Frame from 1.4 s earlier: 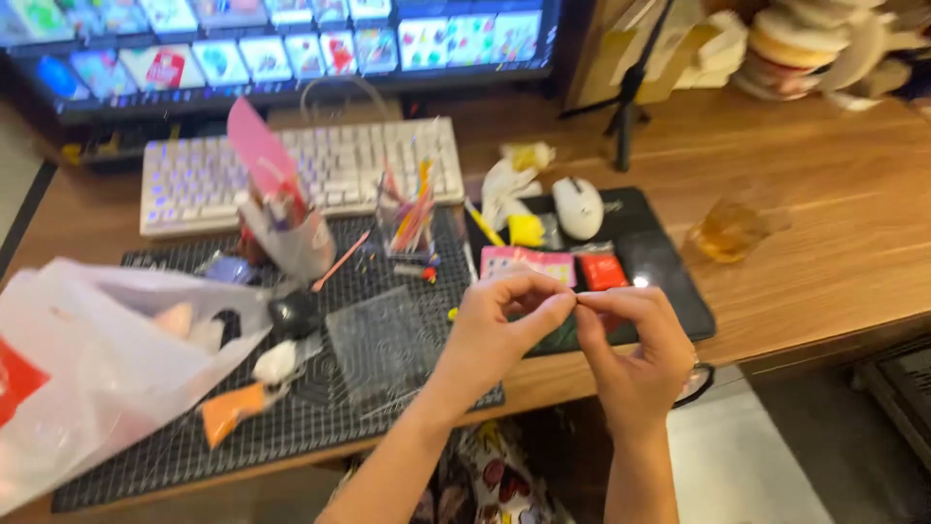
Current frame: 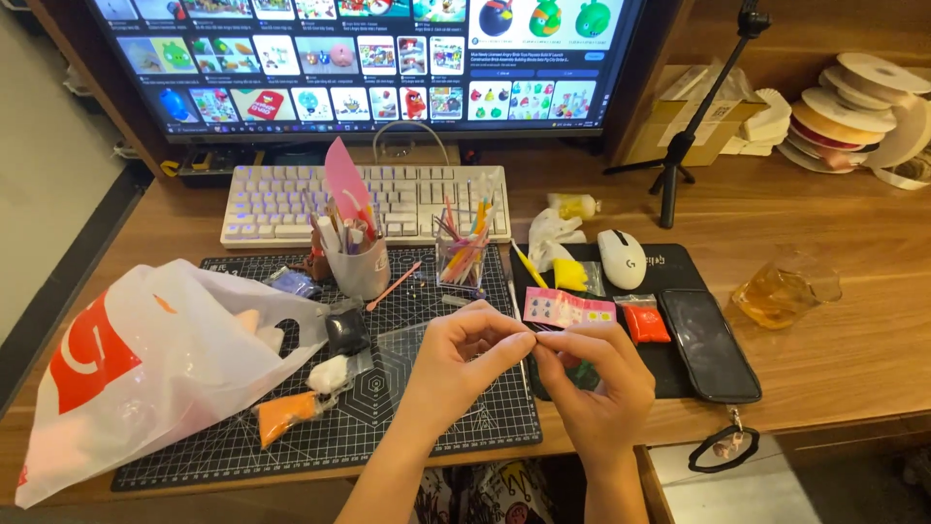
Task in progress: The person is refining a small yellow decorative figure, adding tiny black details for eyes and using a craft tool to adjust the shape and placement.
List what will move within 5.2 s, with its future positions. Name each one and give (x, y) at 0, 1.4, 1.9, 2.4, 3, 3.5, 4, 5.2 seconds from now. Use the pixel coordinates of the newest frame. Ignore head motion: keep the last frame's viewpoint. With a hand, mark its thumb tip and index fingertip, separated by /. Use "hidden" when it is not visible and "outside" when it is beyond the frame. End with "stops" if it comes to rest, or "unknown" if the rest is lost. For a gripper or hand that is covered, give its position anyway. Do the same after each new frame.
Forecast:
tiny black clay piece: (535, 336) (532, 360) (522, 370) (520, 374) (528, 368) (528, 364) (535, 360) hidden
left hand: (531, 338)/(537, 343) (511, 387)/(520, 359) (519, 373)/(521, 365) (516, 376)/(521, 372) (526, 377)/(528, 366) (524, 368)/(528, 359) (521, 365)/(529, 357) (575, 316)/(582, 316)
right hand: (538, 343)/(542, 338) (538, 359)/(546, 362) (518, 364)/(529, 363) (526, 372)/(526, 366) (533, 367)/(535, 363) (533, 360)/(536, 355) (547, 357)/(544, 356) (591, 320)/(581, 303)

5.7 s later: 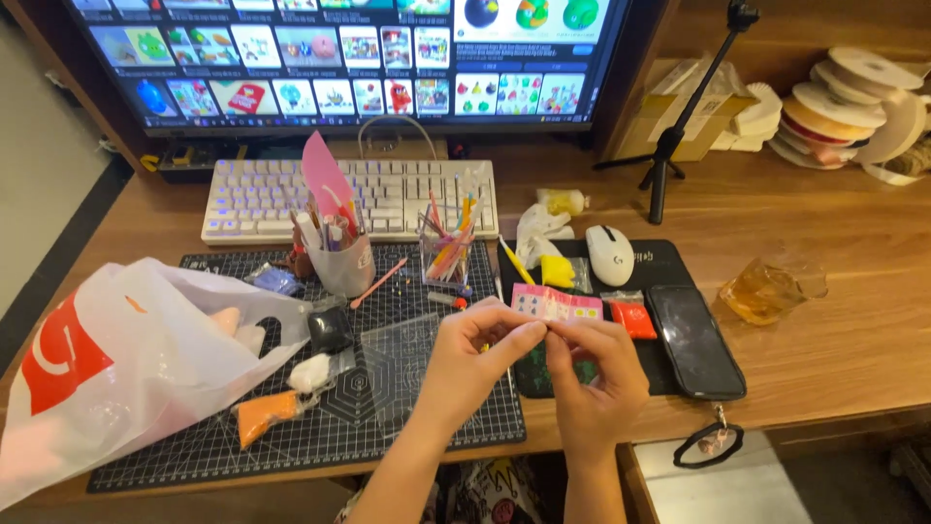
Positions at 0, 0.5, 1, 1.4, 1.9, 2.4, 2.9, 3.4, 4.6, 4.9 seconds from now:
tiny black clay piece: (548, 326) (541, 340) (548, 347) (540, 356) (536, 369) (530, 375) (529, 377) (522, 366) (523, 363) (569, 378)
left hand: (542, 327)/(544, 335) (528, 366)/(525, 330) (529, 381)/(536, 349) (529, 358)/(535, 353) (529, 368)/(533, 354) (528, 376)/(528, 367) (521, 376)/(525, 367) (517, 365)/(519, 364) (511, 368)/(521, 362) (541, 385)/(550, 372)
right hand: (554, 332)/(555, 327) (548, 342)/(556, 341) (557, 350)/(560, 348) (547, 357)/(553, 355) (538, 369)/(542, 367) (533, 374)/(534, 371) (532, 379)/(531, 374) (524, 366)/(531, 359) (530, 361)/(533, 355) (573, 379)/(573, 379)

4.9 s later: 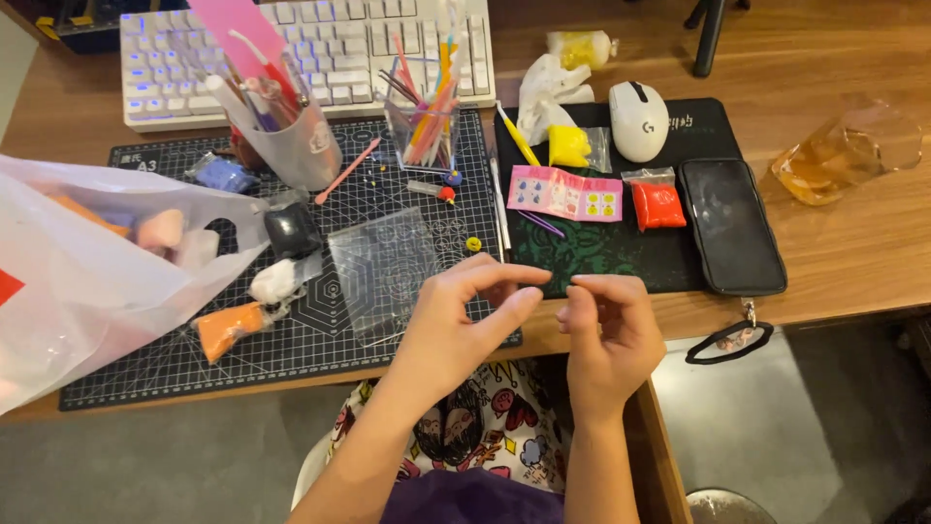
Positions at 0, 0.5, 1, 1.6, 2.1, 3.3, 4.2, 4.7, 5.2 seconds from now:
tiny black clay piece: (572, 281) (597, 268) (617, 266) (644, 281) (652, 286) (514, 293) (519, 283) (546, 279) (546, 278)
left hand: (535, 294)/(547, 277) (501, 268)/(512, 254) (536, 254)/(544, 233) (504, 126)/(496, 97) (527, 117)/(519, 120) (490, 303)/(488, 283) (506, 286)/(509, 271) (471, 256)/(486, 206) (481, 255)/(491, 212)
right hand: (577, 282)/(577, 282) (604, 269)/(599, 268) (621, 270)/(613, 263) (649, 285)/(637, 282) (659, 289)/(646, 287) (523, 296)/(512, 297) (532, 289)/(525, 281) (550, 283)/(548, 276) (551, 282)/(546, 275)

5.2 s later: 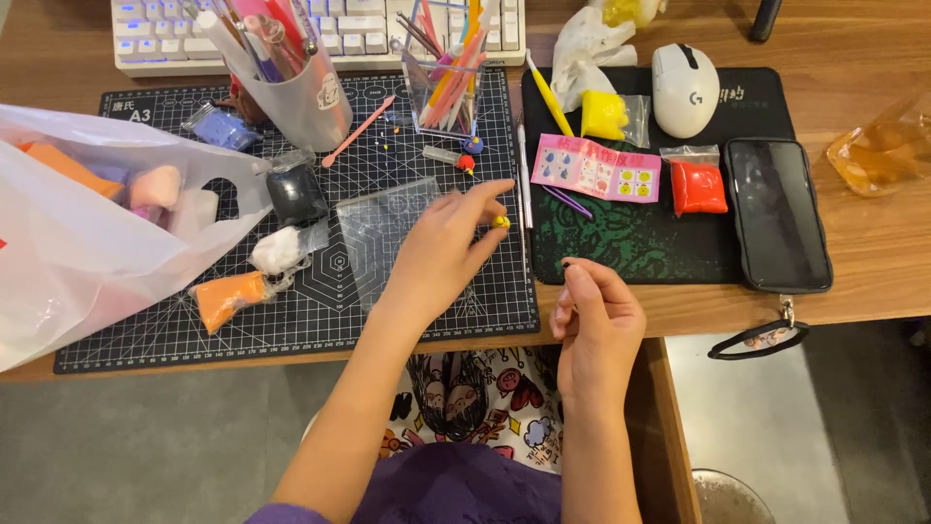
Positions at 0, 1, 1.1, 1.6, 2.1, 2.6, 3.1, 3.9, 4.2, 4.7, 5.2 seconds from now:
small yellow clay bird figure: (500, 223) (523, 286) (522, 286) (524, 289) (523, 288) (524, 288) (519, 303) (517, 304) (511, 298) stops
tiny black clay piece: (566, 263) (539, 273) (538, 272) (537, 274) (538, 274) (524, 271) (504, 289) (509, 290) (501, 282) (505, 282) (509, 280)
left hand: (495, 235)/(510, 188) (525, 302)/(519, 245) (524, 303)/(520, 244) (526, 306)/(522, 247) (526, 302)/(527, 252) (519, 312)/(496, 239) (513, 322)/(492, 253) (504, 329)/(478, 270) (496, 320)/(477, 269) (497, 313)/(494, 265) (499, 309)/(501, 272)
right hand: (571, 269)/(566, 261) (550, 276)/(541, 273) (548, 276)/(541, 270) (549, 279)/(538, 273) (550, 278)/(539, 272) (576, 278)/(555, 269) (542, 326)/(540, 304) (526, 307)/(494, 298) (526, 304)/(493, 286) (522, 298)/(526, 280) (522, 296)/(525, 279)

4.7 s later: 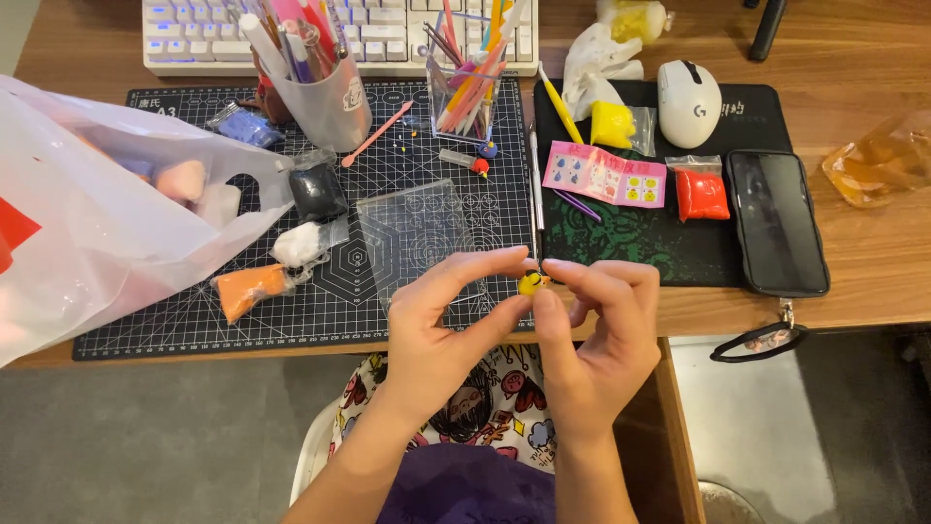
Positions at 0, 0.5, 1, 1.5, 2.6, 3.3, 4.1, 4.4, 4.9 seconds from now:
small yellow clay bird figure: (531, 284) (531, 283) (518, 220) (533, 217) (502, 264) (503, 282) (512, 292) (519, 292) (525, 291)
tiny black clay piece: (532, 271) (536, 269) (521, 206) (536, 201) (508, 251) (517, 265) (524, 281) (531, 281) (532, 284)
left hand: (525, 299)/(524, 253) (526, 296)/(529, 261) (521, 235)/(522, 202) (532, 233)/(536, 191) (500, 284)/(501, 245) (499, 302)/(485, 233) (504, 314)/(490, 245) (512, 312)/(498, 248) (522, 309)/(529, 273)
right hand: (548, 287)/(552, 269) (547, 285)/(550, 269) (562, 248)/(567, 229) (571, 239)/(564, 224) (524, 263)/(522, 250) (531, 261)/(530, 248) (533, 282)/(532, 274) (539, 279)/(540, 273) (541, 277)/(547, 271)

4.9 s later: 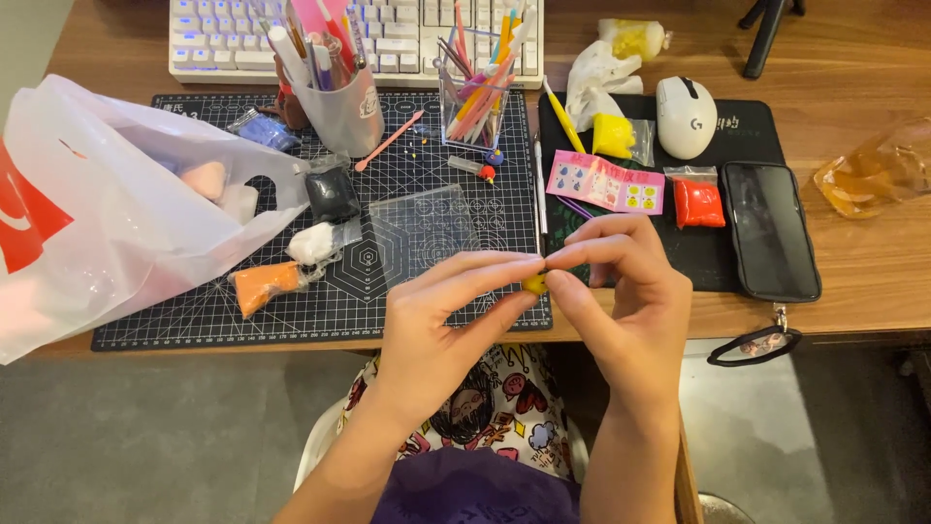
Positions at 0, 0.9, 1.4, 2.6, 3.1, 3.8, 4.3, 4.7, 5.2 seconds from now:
small yellow clay bird figure: (535, 282) (534, 291) (534, 289) (534, 275) (530, 273) (551, 254) (652, 183) (628, 200) (571, 245)
tiny black clay piece: (542, 276) (544, 280) (546, 280) (538, 261) (537, 262) (557, 242) (659, 165) (636, 184) (580, 228)
left hand: (533, 299)/(540, 264) (528, 310)/(524, 250) (530, 309)/(529, 252) (526, 288)/(529, 250) (527, 291)/(517, 240) (547, 272)/(538, 223) (651, 199)/(651, 151) (629, 215)/(614, 182) (560, 263)/(554, 224)
right hand: (550, 270)/(556, 264) (552, 281)/(554, 279) (556, 280)/(557, 279) (570, 260)/(561, 260) (549, 264)/(551, 261) (570, 250)/(572, 236) (730, 231)/(739, 185) (689, 233)/(691, 195) (614, 248)/(606, 231)

